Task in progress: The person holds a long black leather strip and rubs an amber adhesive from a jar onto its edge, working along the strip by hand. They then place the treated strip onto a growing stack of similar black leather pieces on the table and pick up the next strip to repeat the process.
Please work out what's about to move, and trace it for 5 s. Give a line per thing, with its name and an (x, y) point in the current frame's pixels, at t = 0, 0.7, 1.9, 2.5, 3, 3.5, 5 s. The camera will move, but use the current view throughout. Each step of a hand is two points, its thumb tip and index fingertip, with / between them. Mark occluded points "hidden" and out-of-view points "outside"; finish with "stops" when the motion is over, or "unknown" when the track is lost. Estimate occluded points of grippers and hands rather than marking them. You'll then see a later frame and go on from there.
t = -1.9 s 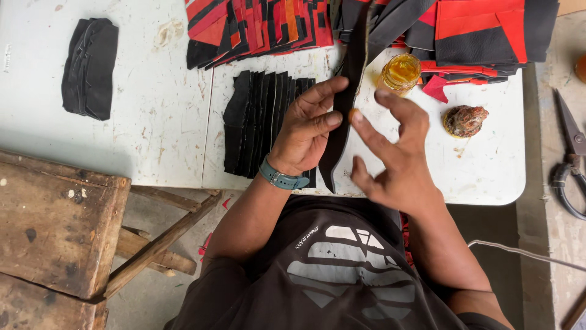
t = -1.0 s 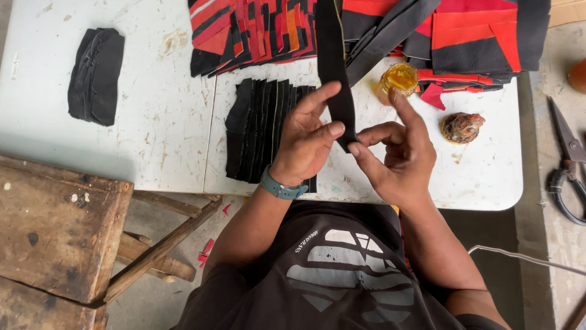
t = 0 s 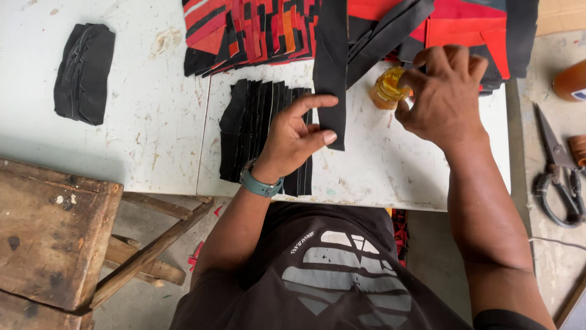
long black leather strip: (331, 55) (334, 71) (340, 79) (346, 90) (330, 71) (343, 93) (221, 116)
left hand: (332, 135)/(334, 100) (329, 131)/(330, 86) (327, 140)/(334, 94) (325, 148)/(337, 103) (333, 139)/(331, 95) (327, 142)/(334, 102) (236, 111)/(226, 107)
right hand: (403, 100)/(408, 86) (356, 190)/(351, 144) (370, 210)/(357, 179) (359, 158)/(357, 120) (364, 174)/(362, 124) (357, 186)/(358, 145) (403, 151)/(420, 119)

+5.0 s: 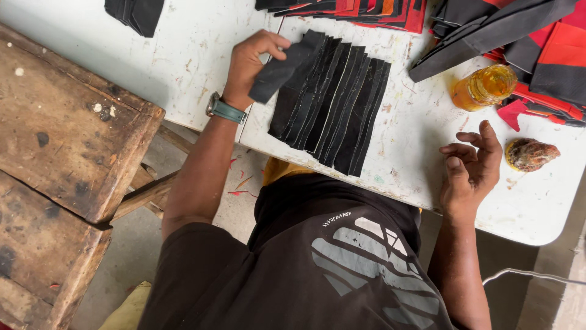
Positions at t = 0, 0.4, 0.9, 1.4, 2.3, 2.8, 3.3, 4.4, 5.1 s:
long black leather strip: (287, 67) (288, 79) stops
long black leather strip: (494, 35) (494, 35) (494, 35) (494, 35) (494, 35) (501, 21) (468, 6) (376, 147) (462, 128)
left hand: (293, 66)/(285, 57) (253, 76)/(273, 56) (496, 203)/(538, 192) (457, 222)/(450, 213) (426, 185)/(430, 175) (476, 43)/(487, 19) outside (399, 125)/(431, 82) (391, 181)/(426, 182)
right hand: (452, 158)/(481, 130) (468, 156)/(501, 128) (544, 161)/(476, 109) (467, 191)/(425, 184) (454, 138)/(496, 85) (441, 124)/(458, 93) (462, 131)/(481, 92) (448, 144)/(483, 90) (470, 127)/(568, 86)

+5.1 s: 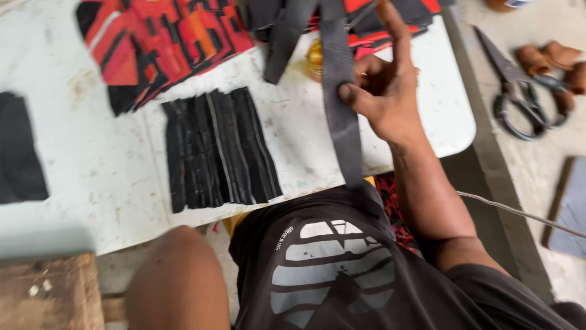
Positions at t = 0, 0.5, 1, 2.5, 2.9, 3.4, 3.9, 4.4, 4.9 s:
long black leather strip: (339, 96) (377, 59) (316, 81) (286, 143) (283, 142) (284, 134) (279, 131) (278, 113) (291, 106)
left hand: (298, 188)/(310, 179) (275, 161)/(274, 145) (310, 96)/(299, 66) (287, 112)/(281, 81) (285, 113)/(283, 66) (283, 110)/(283, 77) (274, 132)/(264, 97) (278, 129)/(270, 87) (287, 120)/(279, 76)
right hand: (346, 90)/(389, 10) (377, 69)/outside (327, 97)/(387, 5) (329, 141)/(318, 99) (320, 157)/(303, 111) (310, 143)/(294, 102) (351, 83)/(343, 50) (362, 91)/(351, 59) (336, 154)/(310, 120)

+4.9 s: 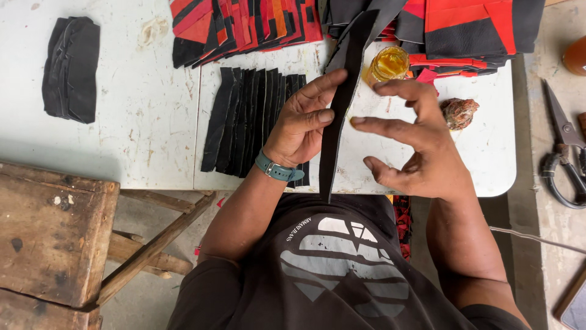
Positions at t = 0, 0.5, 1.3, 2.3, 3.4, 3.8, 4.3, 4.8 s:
long black leather strip: (339, 105) (341, 96) (334, 83) (317, 55) (327, 63) (327, 64) (330, 72) (336, 83)
left hand: (330, 117)/(336, 74) (326, 122)/(333, 83) (326, 120)/(328, 77) (328, 115)/(319, 74) (324, 119)/(323, 75) (331, 125)/(330, 82) (319, 122)/(326, 73) (319, 139)/(334, 83)
right hand: (369, 162)/(357, 122) (359, 160)/(352, 122) (365, 167)/(356, 129) (362, 158)/(350, 133) (360, 173)/(347, 152) (360, 155)/(351, 111) (356, 170)/(341, 142) (368, 127)/(348, 96)

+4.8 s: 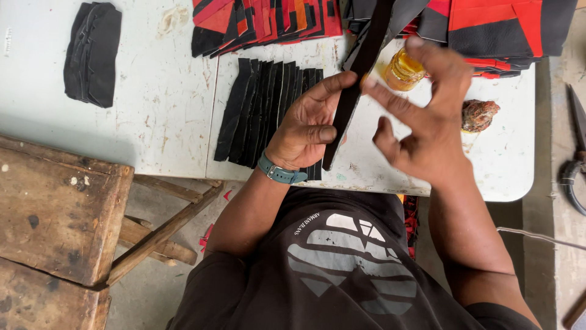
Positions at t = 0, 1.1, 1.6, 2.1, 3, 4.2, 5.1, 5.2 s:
long black leather strip: (355, 78) (235, 110) (226, 114) stops
long black leather strip: (406, 11) hidden hidden hidden (335, 133) (348, 136) (316, 136) (323, 135)
left hand: (333, 134)/(352, 78) (233, 98)/(242, 99) (226, 51)/(219, 36) unknown

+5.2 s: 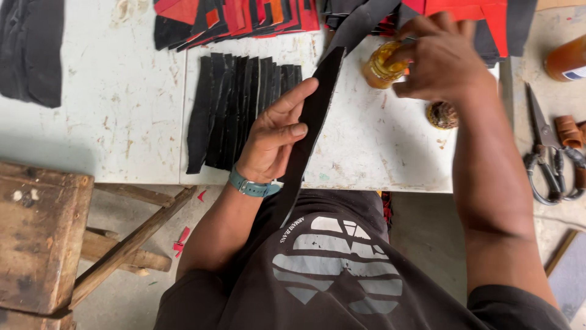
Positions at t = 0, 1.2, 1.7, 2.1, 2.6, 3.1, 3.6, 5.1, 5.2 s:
long black leather strip: (307, 136) (325, 109) (330, 91) (318, 80) (319, 74) (318, 67) (323, 74) (320, 51) (321, 52)
left hand: (301, 132)/(305, 89) (323, 104)/(327, 71) (324, 112)/(326, 74) (310, 91)/(312, 54) (317, 98)/(313, 59) (314, 98)/(306, 55) (315, 105)/(318, 60) (318, 118)/(310, 48) (320, 121)/(314, 49)
right hand: (402, 94)/(394, 65) (373, 124)/(383, 77) (358, 137)/(365, 86) (356, 159)/(351, 135) (369, 151)/(374, 109) (375, 160)/(389, 77) (342, 171)/(384, 98) (364, 165)/(410, 90) (358, 164)/(397, 85)

